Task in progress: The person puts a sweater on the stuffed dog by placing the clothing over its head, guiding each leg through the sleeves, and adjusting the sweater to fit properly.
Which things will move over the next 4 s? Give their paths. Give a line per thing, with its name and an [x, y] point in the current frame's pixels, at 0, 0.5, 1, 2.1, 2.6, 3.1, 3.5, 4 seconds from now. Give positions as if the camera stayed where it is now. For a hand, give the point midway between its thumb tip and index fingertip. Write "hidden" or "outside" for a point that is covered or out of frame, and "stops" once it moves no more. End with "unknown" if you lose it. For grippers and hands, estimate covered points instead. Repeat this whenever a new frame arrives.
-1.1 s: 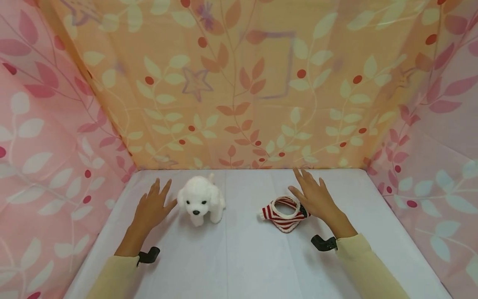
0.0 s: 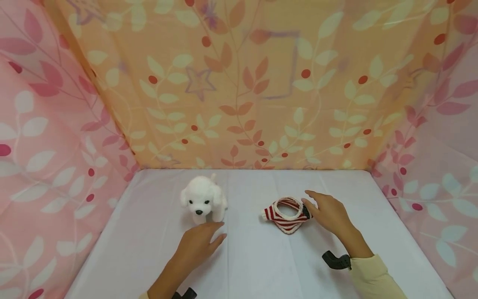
red and white striped sweater: [288, 215] [288, 215] [288, 215] [288, 215] [285, 214] [276, 206] [264, 202] [239, 196]
left hand: [223, 232] [247, 225] [259, 213] [273, 212] [272, 212] [261, 205] [247, 200] [219, 194]
right hand: [304, 198] [305, 202] [306, 204] [304, 214] [299, 211] [293, 203] [282, 200] [257, 194]

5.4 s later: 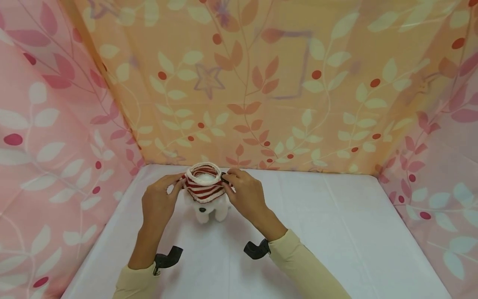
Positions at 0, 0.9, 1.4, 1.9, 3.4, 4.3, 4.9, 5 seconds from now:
white stuffed dog: [208, 204] [208, 204] [208, 204] [203, 207] [200, 207] [207, 195] stops
red and white striped sweater: [205, 184] [204, 185] [204, 185] [204, 185] [203, 187] [208, 204] [204, 202] [204, 202]
left hand: [180, 178] [168, 175] [183, 186] [186, 186] [193, 208] [197, 210] [177, 214] [170, 205]
right hand: [221, 182] [243, 184] [229, 191] [222, 190] [210, 200] [213, 223] [225, 201] [227, 192]

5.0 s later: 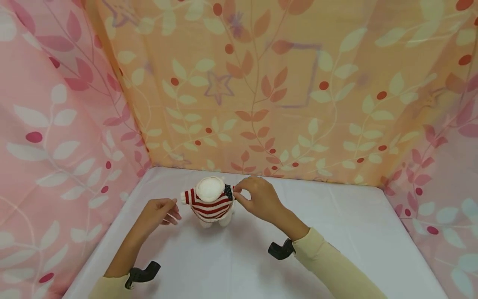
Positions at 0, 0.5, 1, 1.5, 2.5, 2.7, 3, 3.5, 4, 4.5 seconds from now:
red and white striped sweater: [210, 205] [210, 206] [212, 210] [214, 215] [216, 219] [216, 219] [218, 219] [218, 219] [216, 215] [214, 213]
left hand: [176, 207] [195, 182] [207, 191] [208, 199] [207, 201] [206, 200] [206, 200] [205, 203] [198, 196] [202, 218]
right hand: [232, 195] [218, 185] [217, 192] [218, 198] [222, 200] [223, 199] [227, 200] [228, 202] [232, 196] [224, 182]

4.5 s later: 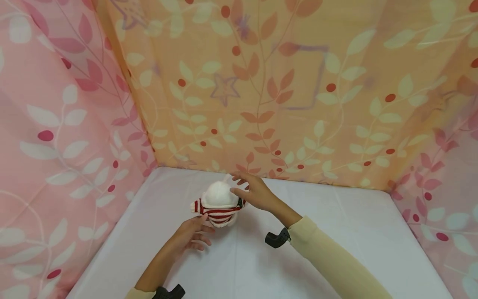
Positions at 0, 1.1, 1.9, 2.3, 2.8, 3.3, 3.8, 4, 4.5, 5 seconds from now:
white stuffed dog: [220, 198] [220, 203] [220, 205] [220, 203] [220, 203] [225, 198] [243, 208] [250, 216] [257, 228] [257, 229]
red and white striped sweater: [219, 214] [218, 222] [218, 222] [220, 221] [221, 220] [226, 211] [242, 206] [247, 208] [256, 209] [256, 209]
left hand: [207, 218] [220, 238] [212, 234] [206, 215] [210, 210] [217, 208] [231, 214] [237, 218] [242, 222] [241, 222]
right hand: [229, 183] [218, 192] [217, 189] [233, 183] [234, 206] [237, 203] [255, 214] [263, 218] [272, 225] [278, 226]

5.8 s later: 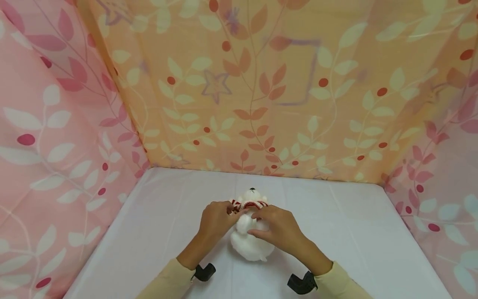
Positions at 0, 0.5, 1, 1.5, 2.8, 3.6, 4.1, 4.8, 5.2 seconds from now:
left hand: [238, 214] [237, 209] [242, 209] [244, 218] [247, 219] [252, 227] [234, 210] [241, 209] [243, 210]
right hand: [250, 228] [243, 230] [243, 226] [252, 223] [250, 208] stops

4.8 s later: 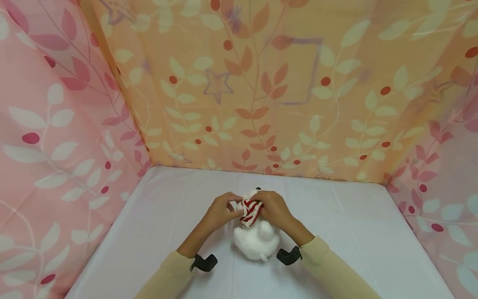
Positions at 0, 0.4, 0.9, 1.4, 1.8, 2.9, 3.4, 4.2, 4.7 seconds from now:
red and white striped sweater: [251, 211] [249, 211] [251, 212] [252, 214] [254, 213] [255, 212] [258, 215] [258, 213] [262, 213]
left hand: [243, 208] [245, 209] [241, 209] [237, 210] [241, 211] [257, 218] [257, 213] [252, 212] [253, 215]
right hand: [252, 205] [252, 205] [252, 206] [261, 211] [262, 209] [265, 209] [255, 218] [255, 217] [268, 223]

